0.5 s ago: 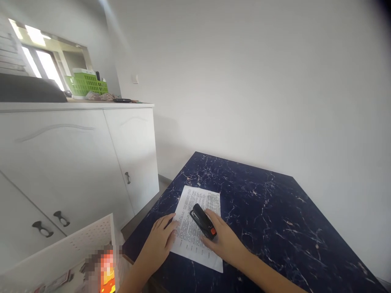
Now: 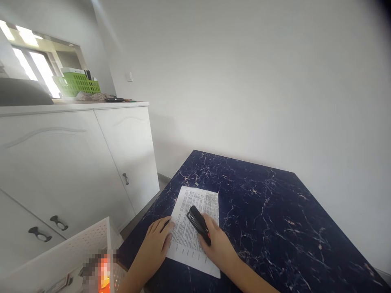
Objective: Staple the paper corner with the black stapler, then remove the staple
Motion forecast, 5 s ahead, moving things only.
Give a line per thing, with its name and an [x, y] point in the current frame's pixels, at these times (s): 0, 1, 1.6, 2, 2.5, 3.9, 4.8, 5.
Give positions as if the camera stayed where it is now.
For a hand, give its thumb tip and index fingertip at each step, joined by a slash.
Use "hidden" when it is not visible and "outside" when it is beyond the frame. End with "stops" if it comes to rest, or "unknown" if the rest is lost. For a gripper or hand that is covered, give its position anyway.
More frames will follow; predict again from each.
black stapler with orange button: [199, 224] [248, 247] [245, 244] [245, 241] [245, 240] [286, 225] [279, 235] [279, 235]
printed white paper sheets: [195, 228] [195, 228] [195, 228] [239, 248] [241, 248] [240, 236] [239, 228] [240, 225]
left hand: [168, 233]/[176, 223] [199, 193]/[200, 197] [208, 190]/[209, 193] [223, 206]/[224, 200] [220, 201]/[225, 198] [226, 202]/[231, 201] [223, 197]/[227, 194] [222, 197]/[226, 193]
right hand: [203, 235]/[201, 214] [244, 254]/[243, 232] [247, 253]/[241, 232] [251, 249]/[246, 239] [249, 248]/[246, 240] [290, 231]/[287, 224] [283, 240]/[276, 233] [283, 240]/[277, 233]

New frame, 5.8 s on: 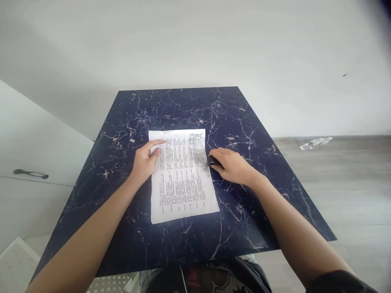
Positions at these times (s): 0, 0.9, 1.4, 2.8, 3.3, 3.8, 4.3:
black stapler with orange button: [216, 162] [227, 146] [178, 182] [186, 179] stops
printed white paper sheets: [181, 173] [184, 176] stops
left hand: [160, 149]/[164, 143] [170, 158]/[172, 151] [175, 161]/[178, 149] [173, 160]/[172, 146] stops
right hand: [216, 164]/[214, 163] [228, 149]/[229, 149] [180, 187]/[176, 180] [199, 175]/[186, 174] [205, 178]/[188, 174] stops

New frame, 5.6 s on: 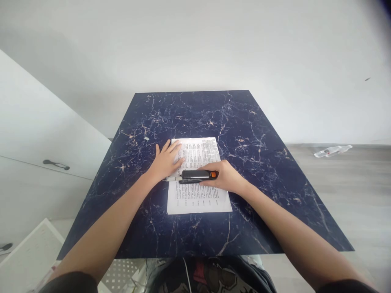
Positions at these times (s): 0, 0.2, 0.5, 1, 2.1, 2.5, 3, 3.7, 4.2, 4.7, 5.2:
black stapler with orange button: [199, 176] [199, 175] [208, 163] [203, 162] [206, 157] [209, 161] [198, 172] [204, 172] [202, 172] [201, 171] [199, 171]
longer strip of silver staples: [173, 178] [173, 177] [181, 151] [188, 146] [194, 144] [170, 139] [178, 152] hidden hidden hidden [241, 139]
left hand: [184, 158]/[184, 145] [183, 158]/[184, 145] [168, 141]/[178, 140] [175, 145]/[188, 145] [180, 148]/[188, 143] [170, 145]/[167, 134] [185, 151]/[184, 143] [200, 181]/[201, 171] [202, 183]/[208, 178] [203, 182]/[210, 179] [147, 140]/[147, 133]
right hand: [201, 184]/[197, 175] [201, 182]/[200, 177] [212, 167]/[209, 160] [209, 172]/[199, 174] [213, 168]/[200, 169] [210, 165]/[208, 158] [200, 177]/[199, 169] [203, 173]/[205, 165] [203, 178]/[210, 170] [205, 173]/[206, 166] [245, 139]/[245, 139]

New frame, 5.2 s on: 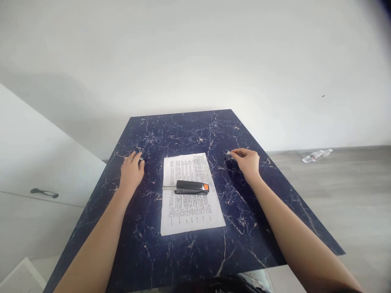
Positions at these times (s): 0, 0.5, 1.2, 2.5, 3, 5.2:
longer strip of silver staples: [228, 153] [232, 152] stops
left hand: [142, 161]/[142, 154] [142, 167]/[146, 164] [147, 163]/[147, 161] [168, 178]/[173, 176] [174, 191]/[178, 189] [164, 191]/[172, 184]
right hand: [231, 153]/[232, 153] [235, 150]/[235, 151] [241, 149]/[239, 149] [236, 155]/[233, 154] [235, 155]/[233, 155] unknown

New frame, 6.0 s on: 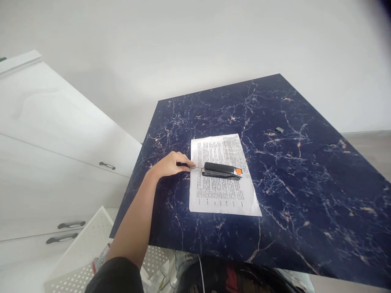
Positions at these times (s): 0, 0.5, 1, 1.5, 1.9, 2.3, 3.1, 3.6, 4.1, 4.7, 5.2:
black stapler with orange button: [222, 170] [218, 170] [216, 170] [231, 158] [234, 164] [214, 184] [263, 153] [265, 153] [260, 156] [257, 152] [253, 154]
printed white paper sheets: [221, 172] [221, 172] [221, 172] [221, 172] [221, 172] [217, 172] [213, 165] [212, 161] [212, 158] stops
left hand: [190, 169]/[197, 166] [192, 167]/[197, 164] [204, 162]/[209, 159] [193, 151]/[190, 147] [193, 152]/[190, 148] [193, 150]/[192, 152] [192, 147]/[197, 147] [201, 152]/[202, 143] stops

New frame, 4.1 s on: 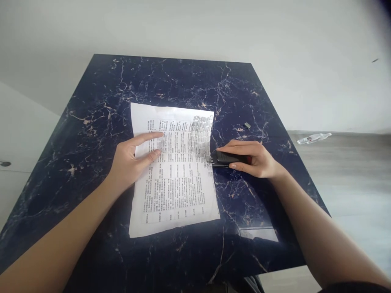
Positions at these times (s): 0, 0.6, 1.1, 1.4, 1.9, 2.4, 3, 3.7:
black stapler with orange button: [231, 159] [228, 153] [224, 156] [221, 156] [217, 158] [216, 158] [209, 159] [228, 146]
right hand: [231, 166]/[218, 150] [228, 158]/[217, 144] [224, 162]/[214, 146] [220, 163]/[212, 147] [219, 163]/[208, 149] [218, 163]/[206, 149] [220, 161]/[201, 154] [234, 150]/[223, 137]

